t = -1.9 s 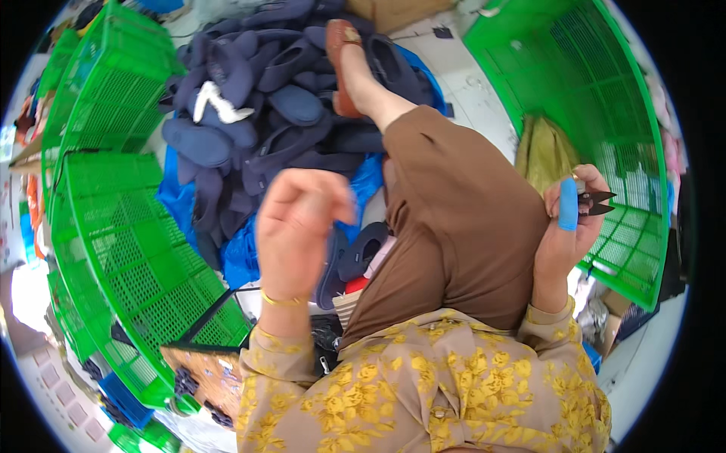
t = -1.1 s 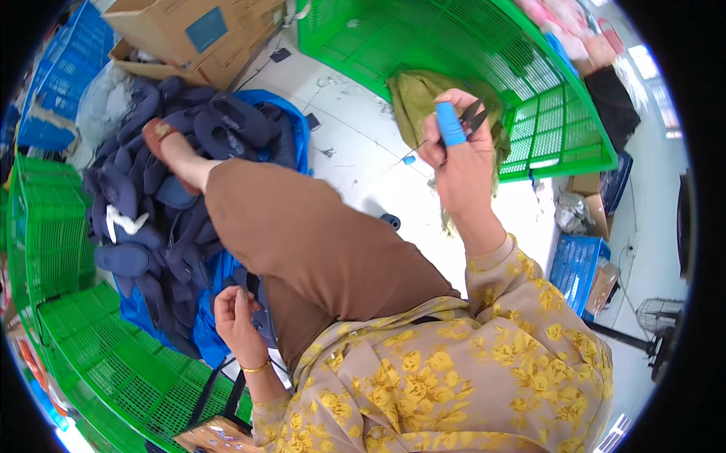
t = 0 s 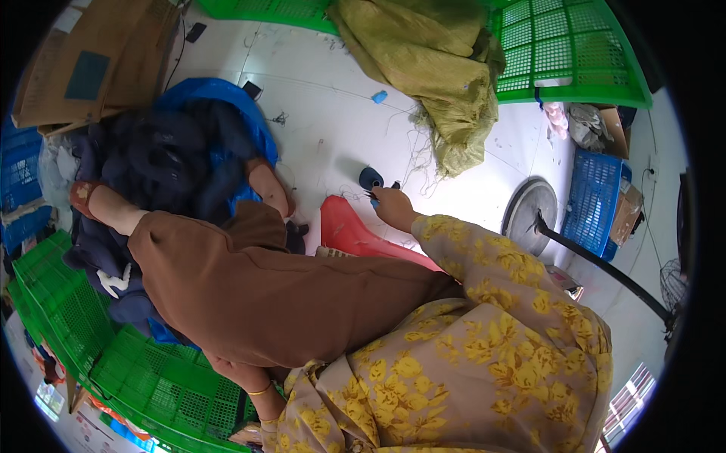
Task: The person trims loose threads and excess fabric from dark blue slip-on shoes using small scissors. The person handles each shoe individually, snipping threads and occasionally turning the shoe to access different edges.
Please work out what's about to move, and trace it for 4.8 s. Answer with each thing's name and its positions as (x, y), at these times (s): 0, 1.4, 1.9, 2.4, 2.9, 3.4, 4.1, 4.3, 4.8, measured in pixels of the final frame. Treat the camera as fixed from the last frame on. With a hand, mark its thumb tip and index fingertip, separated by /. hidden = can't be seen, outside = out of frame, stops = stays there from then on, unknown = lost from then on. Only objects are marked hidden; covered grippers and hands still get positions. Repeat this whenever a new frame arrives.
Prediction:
small black thread snips: (373, 195) (413, 208) (472, 226) (551, 304) (610, 380) (424, 216) (380, 274) (377, 264) (384, 253)
thin dark sewing thread: hidden hidden hidden hidden (482, 379) (364, 358) (272, 325) (302, 302) (301, 317)
left hand: (219, 334)/(210, 325) (221, 340)/(214, 336) (230, 337)/(222, 335) (424, 278)/(434, 243) (358, 362)/(369, 361) (217, 367)/(221, 359) (197, 360)/(192, 356) (264, 349)/(252, 351) (244, 345)/(246, 342)
right hand: (378, 198)/(378, 196) (399, 215)/(398, 214) (447, 252)/(450, 248) (523, 343)/(527, 329) (625, 378)/(569, 396) (373, 249)/(364, 232) (351, 291)/(350, 287) (348, 287)/(349, 281) (355, 276)/(355, 270)

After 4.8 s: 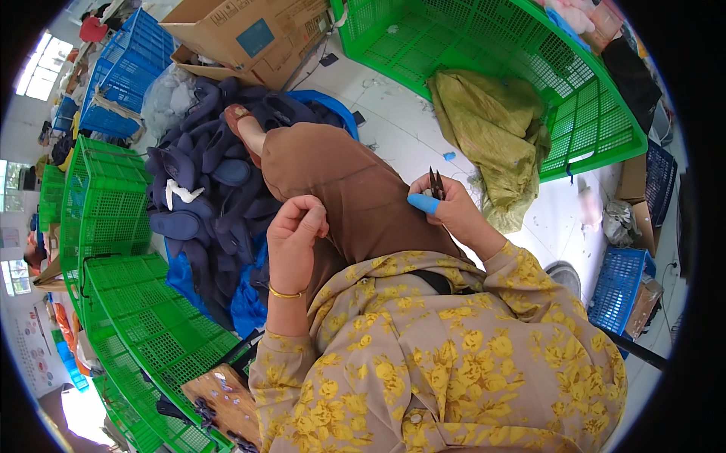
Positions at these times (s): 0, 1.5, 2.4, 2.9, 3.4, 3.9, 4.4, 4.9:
small black thread snips: (436, 186) (550, 102) (419, 145) (452, 86) (440, 60) (361, 201) (371, 232) (373, 246)
left hand: (317, 208)/(320, 207) (142, 233)/(146, 225) (271, 198)/(266, 187) (320, 176)/(333, 175) (294, 179)/(303, 185) (311, 221)/(320, 223) (334, 237)/(337, 232) (340, 274)/(337, 270)
right hand: (413, 198)/(414, 197) (555, 107)/(554, 104) (378, 166)/(395, 174) (417, 111)/(428, 121) (429, 72)/(423, 58) (339, 225)/(332, 222) (358, 244)/(350, 234) (357, 258)/(348, 262)

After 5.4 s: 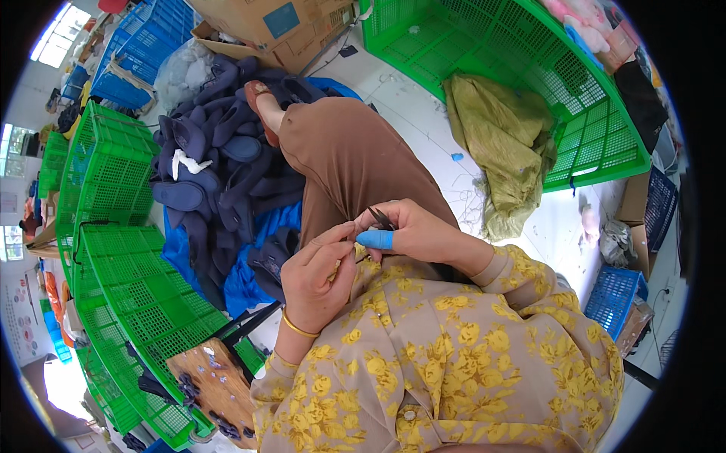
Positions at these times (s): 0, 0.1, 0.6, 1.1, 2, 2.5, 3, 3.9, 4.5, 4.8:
small black thread snips: (382, 220) (382, 218) (390, 212) (388, 226) (383, 236) (384, 231) (382, 230) (388, 222) stops
left hand: (348, 253)/(349, 249) (349, 255)/(351, 251) (352, 267)/(356, 258) (344, 238)/(347, 230) (342, 248)/(349, 232) (332, 259)/(334, 250) (337, 253)/(346, 239) (299, 254)/(300, 252) (280, 248)/(283, 242) (296, 232)/(291, 219)
right hand: (363, 238)/(357, 242) (361, 235)/(358, 239) (366, 226)/(356, 225) (363, 245)/(361, 249) (362, 246)/(357, 243) (362, 241)/(356, 242) (360, 247)/(357, 252) (361, 239)/(361, 244) (364, 232)/(361, 237) (359, 233)/(357, 235)

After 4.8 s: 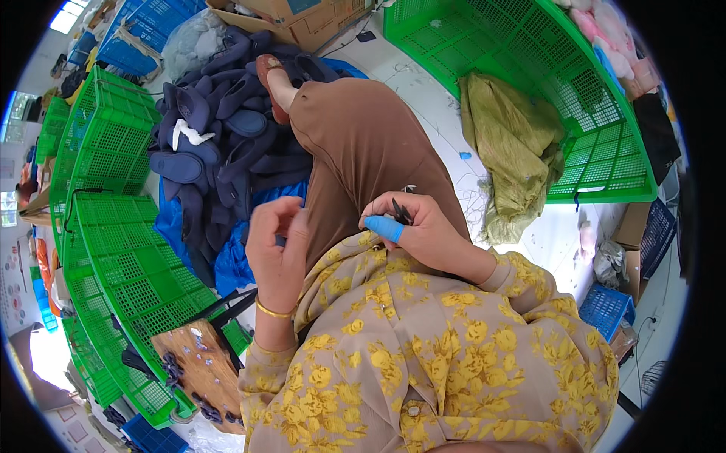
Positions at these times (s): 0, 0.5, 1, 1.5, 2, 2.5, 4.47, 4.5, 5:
small black thread snips: (402, 213) (395, 217) (392, 228) (404, 197) (409, 201) (404, 207) (402, 211) (404, 213) (414, 199)
left hand: (301, 216)/(297, 201) (364, 235)/(361, 217) (357, 225)/(356, 221) (362, 254)/(363, 247) (351, 219)/(352, 215) (315, 201)/(325, 204) (328, 208)/(329, 211) (330, 208)/(330, 212) (235, 425)/(266, 403)
right hand: (369, 224)/(366, 226) (369, 228)/(362, 222) (370, 234)/(363, 228) (372, 213)/(364, 211) (373, 212)/(361, 209) (369, 221)/(357, 221) (372, 226)/(374, 235) (372, 226)/(374, 235) (390, 208)/(388, 224)

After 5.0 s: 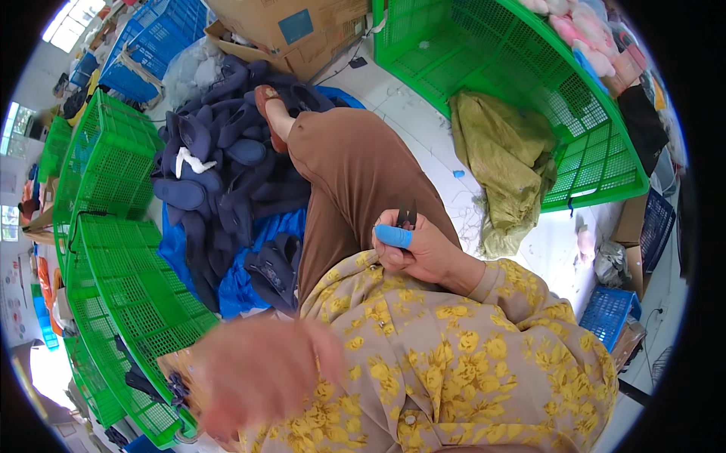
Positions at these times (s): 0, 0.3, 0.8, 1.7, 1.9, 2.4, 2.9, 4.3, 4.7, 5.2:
small black thread snips: (406, 219) (417, 214) (431, 210) (432, 211) (438, 214) (428, 231) (448, 234) hidden hidden hidden
right hand: (384, 228)/(383, 242) (391, 225)/(388, 240) (409, 222)/(409, 242) (408, 220)/(402, 238) (412, 222)/(407, 238) (401, 240)/(402, 254) (416, 244)/(412, 233) unknown

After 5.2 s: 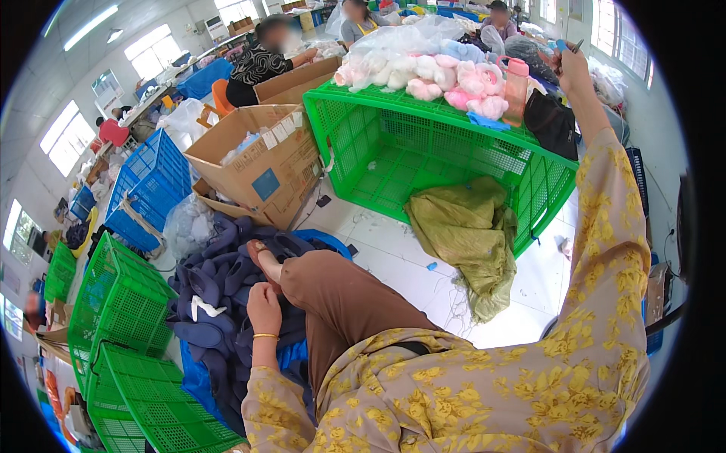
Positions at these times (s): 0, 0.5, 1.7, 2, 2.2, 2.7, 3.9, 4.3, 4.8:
small black thread snips: (573, 48) (438, 91) hidden hidden (608, 100) hidden (357, 301) (383, 268) (382, 257)
left hand: (268, 288)/(269, 289) (281, 262)/(282, 265) (298, 244)/(307, 244) (303, 244)/(312, 245) (309, 245)/(317, 246) (324, 252)/(334, 249) (339, 307)/(345, 306) (342, 334)/(345, 325) (331, 358)/(321, 350)
right hand: (555, 46)/(555, 44) (419, 109)/(414, 106) unknown

